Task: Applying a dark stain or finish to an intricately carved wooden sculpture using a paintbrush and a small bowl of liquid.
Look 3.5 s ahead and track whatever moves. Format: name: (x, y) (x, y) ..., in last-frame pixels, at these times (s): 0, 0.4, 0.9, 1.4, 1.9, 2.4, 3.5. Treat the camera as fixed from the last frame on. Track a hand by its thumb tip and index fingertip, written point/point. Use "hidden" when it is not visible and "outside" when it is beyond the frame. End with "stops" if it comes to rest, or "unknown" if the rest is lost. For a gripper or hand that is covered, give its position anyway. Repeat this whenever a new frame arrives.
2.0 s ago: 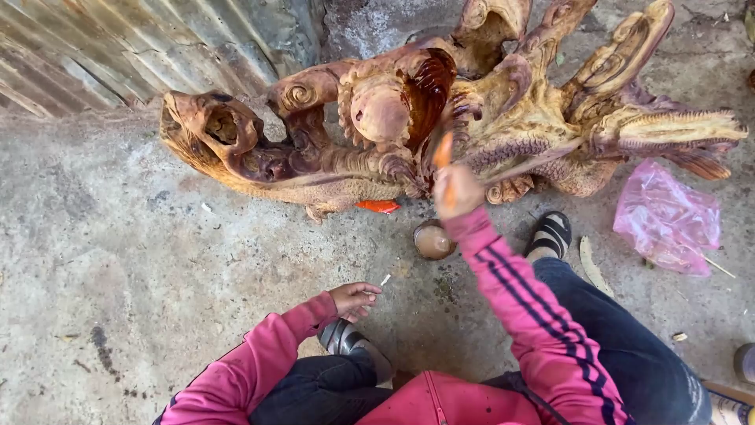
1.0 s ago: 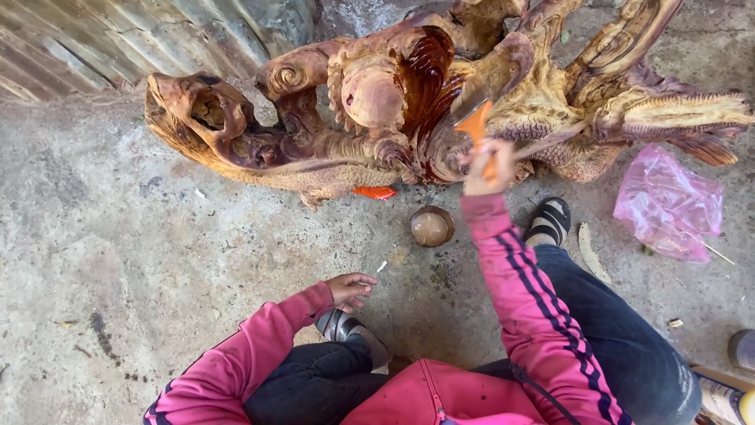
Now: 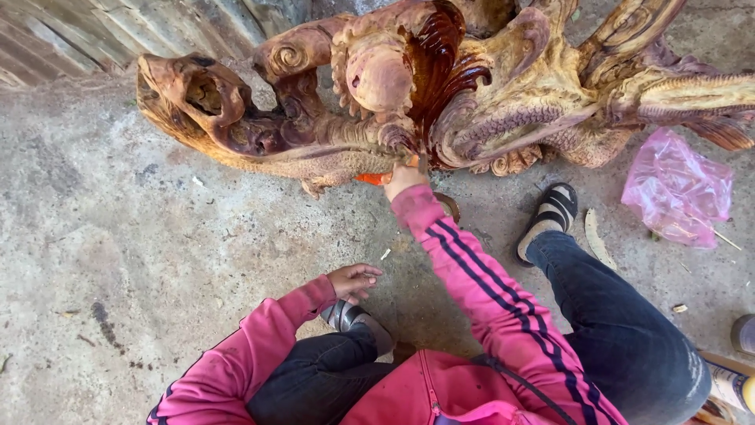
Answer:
orange-handled paintbrush: (413, 163) (413, 158) (475, 127) (447, 144) (459, 133) (509, 115) (465, 151)
right hand: (389, 177)/(394, 174) (393, 181)/(399, 180) (489, 144)/(473, 143) (442, 162)/(437, 174) (446, 157)/(443, 161) (536, 125)/(525, 122) (458, 179)/(453, 174)

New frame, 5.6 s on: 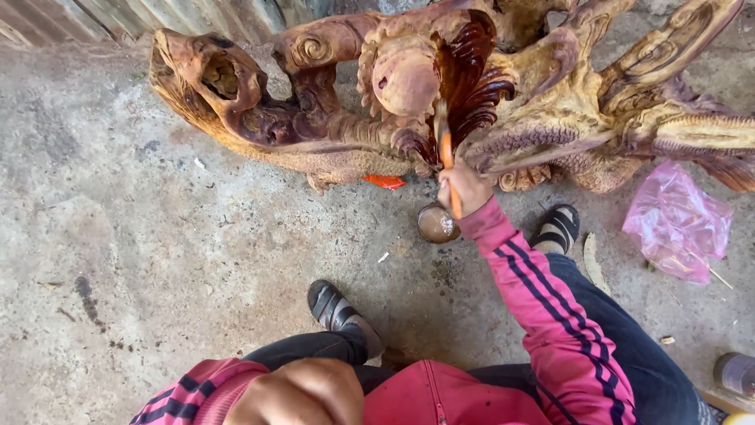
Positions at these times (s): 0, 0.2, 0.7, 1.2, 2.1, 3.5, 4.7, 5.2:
orange-handled paintbrush: (446, 151) (464, 174) (447, 215) (455, 198) (490, 42) (371, 116) (339, 109) (431, 153)
right hand: (443, 179)/(445, 181) (465, 189)/(461, 193) (444, 221)/(445, 225) (474, 198)/(467, 203) (509, 41)/(507, 47) (373, 173)/(375, 157) (331, 101)/(347, 117) (420, 186)/(441, 187)

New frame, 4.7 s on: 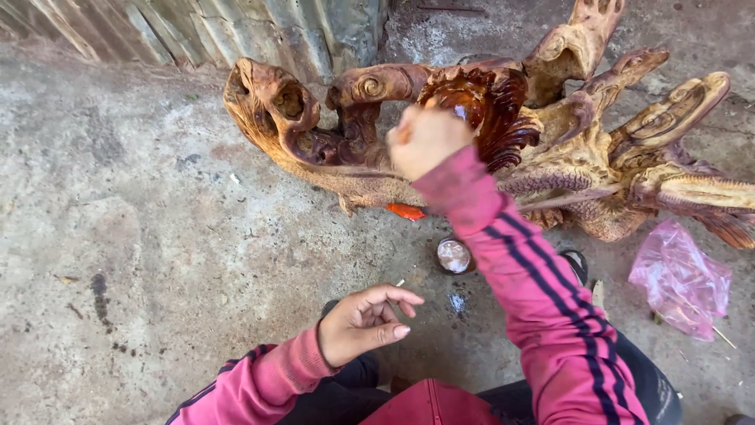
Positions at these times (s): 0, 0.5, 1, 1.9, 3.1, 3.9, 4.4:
orange-handled paintbrush: (403, 132) (471, 180) (488, 167) (501, 163) (492, 160) (457, 193) (495, 175)
left hand: (406, 332)/(418, 302) (405, 332)/(415, 301) (409, 331)/(420, 300) (423, 322)/(434, 293) (419, 323)/(430, 294) (422, 331)/(432, 300) (416, 332)/(428, 301)
right hand: (400, 125)/(408, 140) (459, 207)/(477, 211) (505, 190)/(498, 200) (506, 184)/(496, 188) (506, 181)/(493, 186) (451, 226)/(455, 224) (491, 205)/(483, 196)

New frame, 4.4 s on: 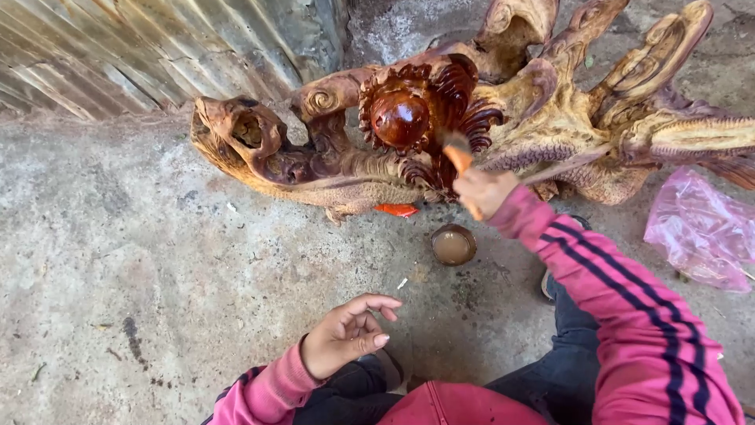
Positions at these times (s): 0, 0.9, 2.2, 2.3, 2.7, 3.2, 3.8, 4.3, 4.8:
orange-handled paintbrush: (461, 163) (471, 56) (441, 40) (438, 40) (396, 31) (345, 56) (398, 111) (351, 88) (323, 65)
left hand: (387, 342)/(397, 307) (400, 341)/(411, 311) (397, 338)/(411, 304) (397, 340)/(412, 305) (397, 346)/(413, 309) (390, 349)/(406, 313) (391, 353)/(407, 315) (387, 364)/(404, 321) (386, 368)/(402, 326)
right hand: (463, 194)/(454, 186) (496, 45)/(496, 45) (451, 16)/(450, 25) (451, 12)/(447, 30) outside (342, 77)/(348, 89) (407, 144)/(411, 148) (356, 95)/(365, 116) (316, 60)/(323, 81)

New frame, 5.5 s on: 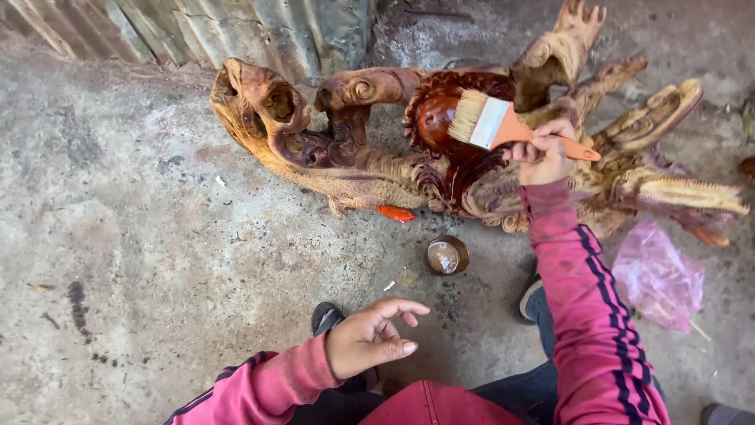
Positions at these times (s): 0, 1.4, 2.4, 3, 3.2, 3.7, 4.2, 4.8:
orange-handled paintbrush: (510, 129) (448, 198) (452, 253) (412, 221) (383, 177) (367, 116) (350, 52) (402, 63)
left hand: (412, 349)/(425, 315) (413, 350)/(425, 314) (418, 392)/(409, 386) (423, 420)/(418, 411) outside/(422, 415) (410, 420)/(430, 397) (406, 397)/(429, 377) (408, 395)/(432, 374)
right hand: (536, 140)/(540, 141) (443, 215)/(444, 225) (445, 254)/(443, 255) (405, 244)/(414, 252) (363, 203)/(375, 206) (338, 80)/(361, 93) (341, 75)/(358, 67) (367, 30)/(380, 43)

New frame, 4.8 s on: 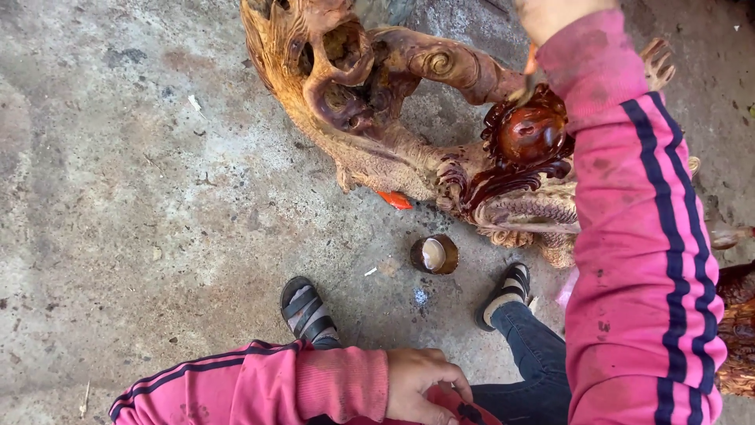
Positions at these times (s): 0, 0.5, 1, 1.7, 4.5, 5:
orange-handled paintbrush: (531, 61) (506, 15) (556, 28) (499, 118) (625, 179) (610, 143)
left hand: outside/(468, 401) (452, 423)/(468, 395) (450, 420)/(463, 390) outside/(486, 412) outside/(517, 415) (507, 355)/(521, 311)
right hand: (509, 5)/(514, 27) (493, 15)/(498, 40) (543, 1)/(547, 27) (491, 125)/(486, 147) (627, 185)/(613, 188) (603, 157)/(593, 155)

